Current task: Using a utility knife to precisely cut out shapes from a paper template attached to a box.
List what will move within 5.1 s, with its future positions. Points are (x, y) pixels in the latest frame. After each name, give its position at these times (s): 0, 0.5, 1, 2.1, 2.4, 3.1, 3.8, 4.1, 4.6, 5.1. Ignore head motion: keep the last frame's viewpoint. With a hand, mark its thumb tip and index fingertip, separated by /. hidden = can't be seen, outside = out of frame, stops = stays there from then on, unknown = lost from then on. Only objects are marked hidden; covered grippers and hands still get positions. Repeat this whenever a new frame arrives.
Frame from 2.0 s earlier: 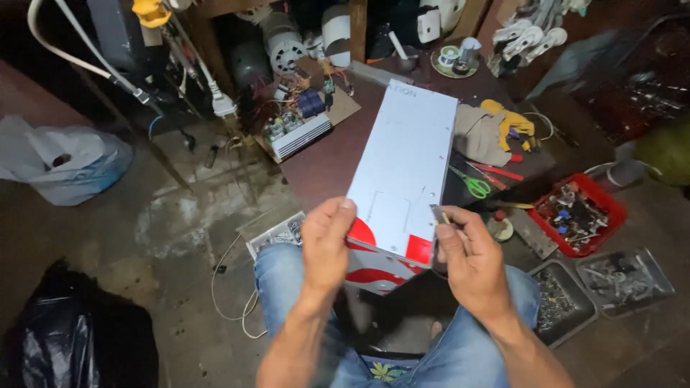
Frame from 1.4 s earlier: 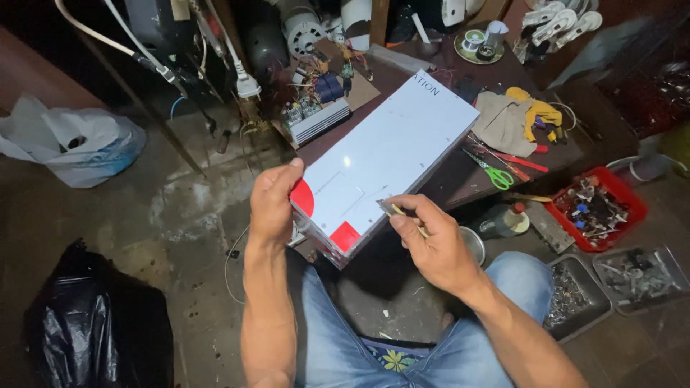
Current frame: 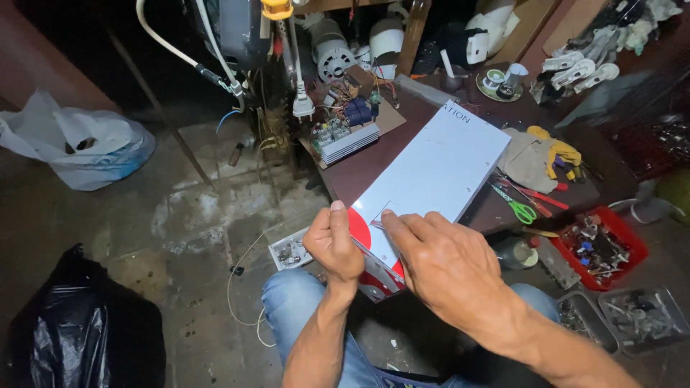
yellow utility knife: (379, 224) (379, 224) (375, 224) (387, 215) (426, 201) (398, 227) (376, 226) (376, 225) (385, 226) (408, 238)
left hand: (337, 207)/(343, 240) (337, 207)/(343, 242) (334, 206)/(342, 240) (335, 206)/(344, 238) (333, 209)/(337, 236) (349, 206)/(355, 204) (340, 207)/(353, 206) (339, 208)/(354, 207) (345, 210)/(360, 211) (355, 215)/(370, 214)
right hand: (403, 247)/(387, 214) (409, 249)/(390, 217) (409, 248)/(385, 211) (383, 315)/(398, 200) (430, 212)/(437, 201) (410, 241)/(404, 219) (406, 244)/(387, 219) (409, 243)/(388, 218) (419, 250)/(397, 221) (448, 268)/(423, 237)

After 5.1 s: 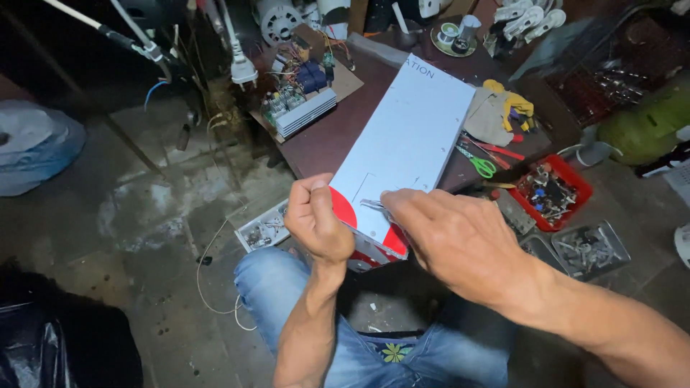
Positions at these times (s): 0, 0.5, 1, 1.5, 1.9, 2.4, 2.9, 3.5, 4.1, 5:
yellow utility knife: (374, 205) (363, 205) (362, 204) (356, 203) (353, 201) (348, 202) (352, 204) (359, 207) (369, 211) (376, 215)
right hand: (418, 230)/(390, 202) (400, 232)/(377, 209) (402, 230)/(374, 201) (403, 227)/(367, 192) (377, 281)/(366, 192) (375, 264)/(373, 195) (371, 263)/(369, 191) (373, 267)/(375, 193) (379, 268)/(384, 196) (372, 261)/(396, 201)

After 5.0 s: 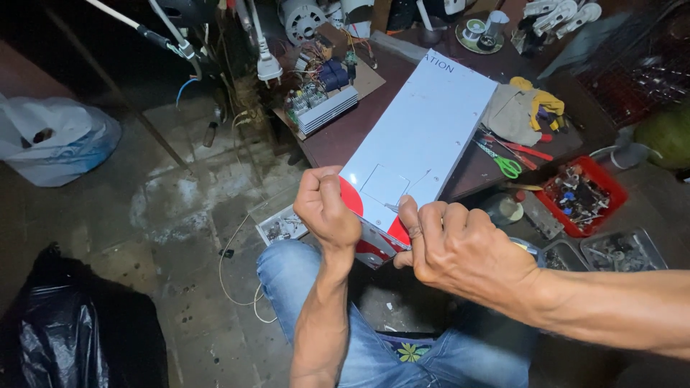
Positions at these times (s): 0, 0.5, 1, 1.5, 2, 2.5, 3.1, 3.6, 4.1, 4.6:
yellow utility knife: (395, 208) (396, 208) (397, 209) (401, 210) (405, 212) (414, 204) (372, 187) (367, 187) stops
right hand: (390, 254)/(416, 194) (389, 258)/(414, 195) (390, 252)/(412, 198) (387, 254)/(417, 201) (388, 255)/(423, 204) (425, 223)/(424, 199) (389, 204)/(381, 190) (394, 212)/(382, 185) (399, 279)/(377, 169) (385, 246)/(390, 181)

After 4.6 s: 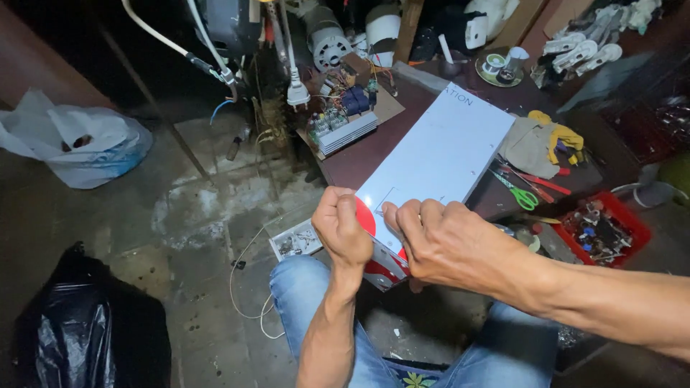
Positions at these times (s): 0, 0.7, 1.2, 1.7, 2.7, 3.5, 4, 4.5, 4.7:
yellow utility knife: (381, 213) (389, 218) (400, 224) (509, 256) (503, 259) (518, 250) (526, 252) (419, 237) (410, 212)
right hand: (399, 272)/(407, 209) (418, 224)/(422, 223) (418, 224)/(431, 226) (430, 254)/(444, 234) (452, 245)/(468, 226) (434, 260)/(451, 240) (434, 262)/(460, 246) (425, 274)/(432, 229) (421, 276)/(415, 197)

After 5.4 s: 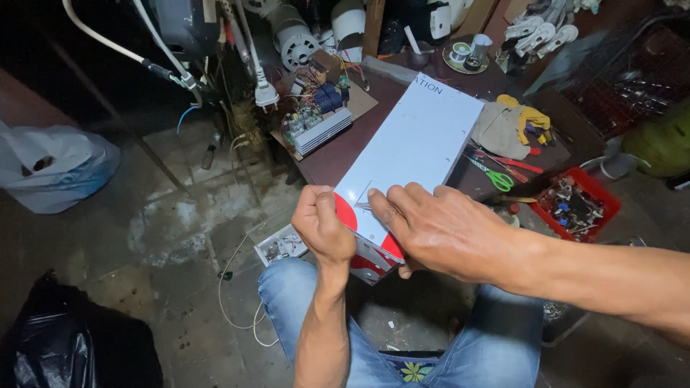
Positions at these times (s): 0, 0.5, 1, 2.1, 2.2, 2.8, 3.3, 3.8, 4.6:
yellow utility knife: (365, 206) (365, 205) (364, 206) (366, 210) (365, 209) (363, 210) (368, 212) (381, 218) (392, 224)
right hand: (397, 267)/(367, 192) (396, 265)/(366, 192) (401, 260)/(374, 198) (403, 229)/(419, 210) (406, 229)/(420, 208) (402, 225)/(415, 204) (410, 226)/(421, 206) (425, 236)/(438, 214) (424, 243)/(431, 218)

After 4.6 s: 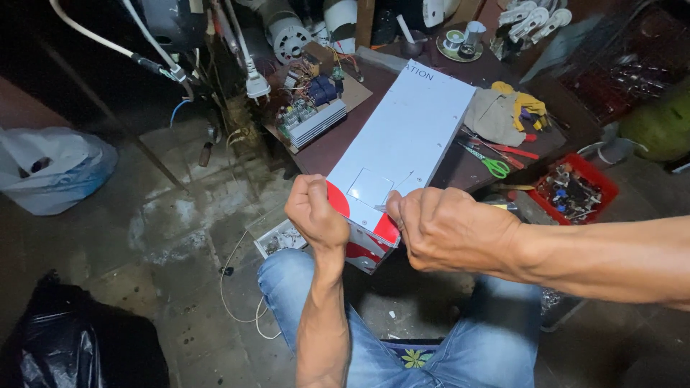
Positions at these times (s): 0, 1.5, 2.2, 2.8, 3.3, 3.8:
yellow utility knife: (383, 208) (357, 188) (454, 174) (444, 168) (448, 168) (456, 174)
right hand: (415, 226)/(421, 200) (396, 204)/(369, 180) (384, 192)/(392, 192) (396, 236)/(398, 187) (390, 229)/(402, 191) (393, 222)/(406, 193)

